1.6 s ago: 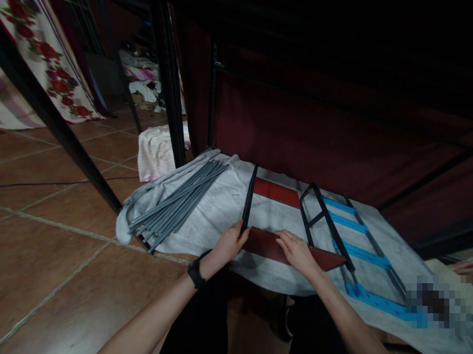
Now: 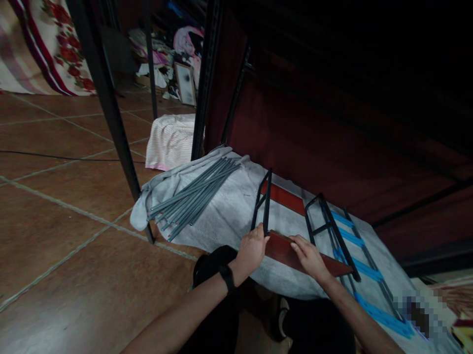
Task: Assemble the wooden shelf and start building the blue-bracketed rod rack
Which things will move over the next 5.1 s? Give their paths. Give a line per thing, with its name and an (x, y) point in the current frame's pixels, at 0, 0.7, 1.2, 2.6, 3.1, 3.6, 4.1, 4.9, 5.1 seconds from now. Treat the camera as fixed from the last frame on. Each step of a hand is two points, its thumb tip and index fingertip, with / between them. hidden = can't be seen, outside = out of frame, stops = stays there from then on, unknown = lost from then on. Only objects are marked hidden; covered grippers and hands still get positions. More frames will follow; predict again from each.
black metal shelf frame with wooden panel: (293, 243) (295, 242) (299, 242) (305, 242) stops
left hand: (268, 238)/(266, 226) (264, 223)/(264, 232) (265, 225)/(265, 229) (271, 225)/(264, 233) stops

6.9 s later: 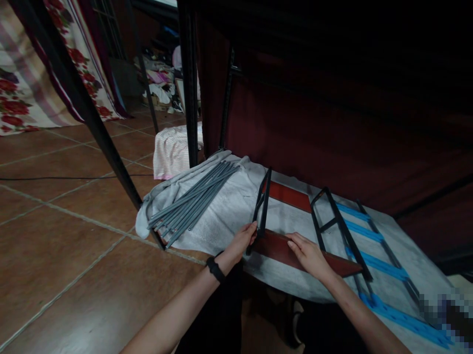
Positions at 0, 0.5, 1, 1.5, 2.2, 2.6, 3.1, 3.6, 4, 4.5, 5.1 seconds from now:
left hand: (258, 222)/(257, 233) (263, 222)/(259, 232) (261, 226)/(257, 233) (265, 219)/(259, 215) (277, 221)/(267, 212) (275, 221)/(267, 212) (275, 221)/(266, 212) (271, 216)/(266, 210) (276, 219)/(270, 216) (273, 216)/(269, 215) (244, 246)/(248, 248)
right hand: (290, 243)/(283, 239) (291, 243)/(284, 239) (291, 243)/(283, 238) (372, 259)/(363, 248) (375, 267)/(366, 268) (374, 263)/(369, 269) (373, 263)/(368, 269) (342, 283)/(342, 285) (339, 281)/(336, 281) stops

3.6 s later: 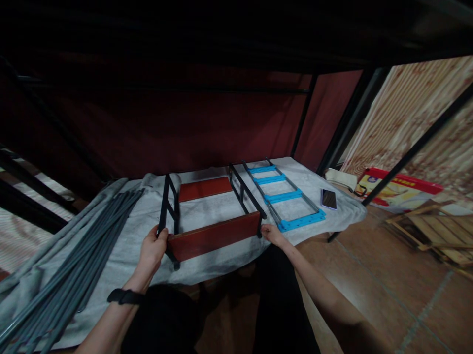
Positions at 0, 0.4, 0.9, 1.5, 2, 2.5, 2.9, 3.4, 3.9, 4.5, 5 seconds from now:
left hand: (167, 230)/(166, 226) (168, 232)/(169, 230) (161, 231)/(168, 229) (166, 274)/(174, 271) (173, 272)/(176, 269) (170, 273)/(175, 271) (170, 266)/(172, 272) (170, 270)/(173, 269) (172, 270)/(174, 270) (172, 268)/(174, 273) (170, 273)/(174, 268)

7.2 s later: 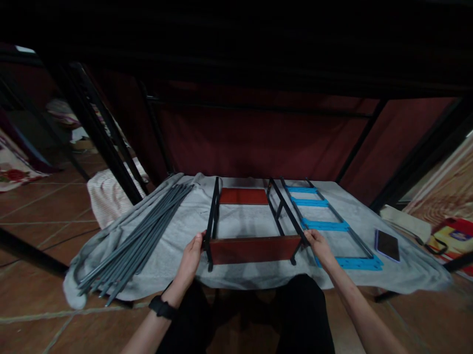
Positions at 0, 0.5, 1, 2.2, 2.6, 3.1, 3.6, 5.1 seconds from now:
left hand: (202, 233)/(209, 234) (200, 239)/(204, 244) (202, 242)/(204, 246) (201, 218)/(204, 220) (209, 201)/(210, 203) (212, 203)/(212, 203) (213, 207)/(215, 205) unknown
right hand: (306, 231)/(306, 238) (245, 233)/(240, 231) (211, 240)/(211, 248) (248, 214)/(244, 207) (278, 192)/(276, 190) (240, 191)/(239, 187) (235, 192)/(238, 190) (233, 180)/(237, 181)

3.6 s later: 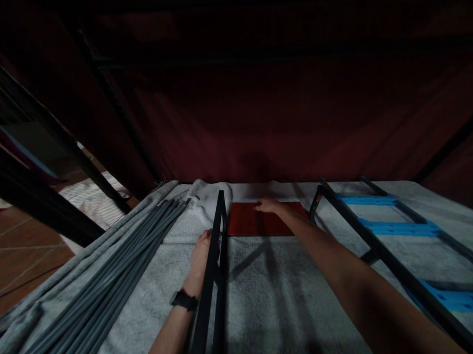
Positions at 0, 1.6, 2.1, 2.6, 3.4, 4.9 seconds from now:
right hand: (253, 210)/(258, 204) (250, 192)/(256, 192) (251, 195)/(256, 194) (255, 206)/(261, 205) (256, 210)/(267, 211) (250, 203)/(257, 207)

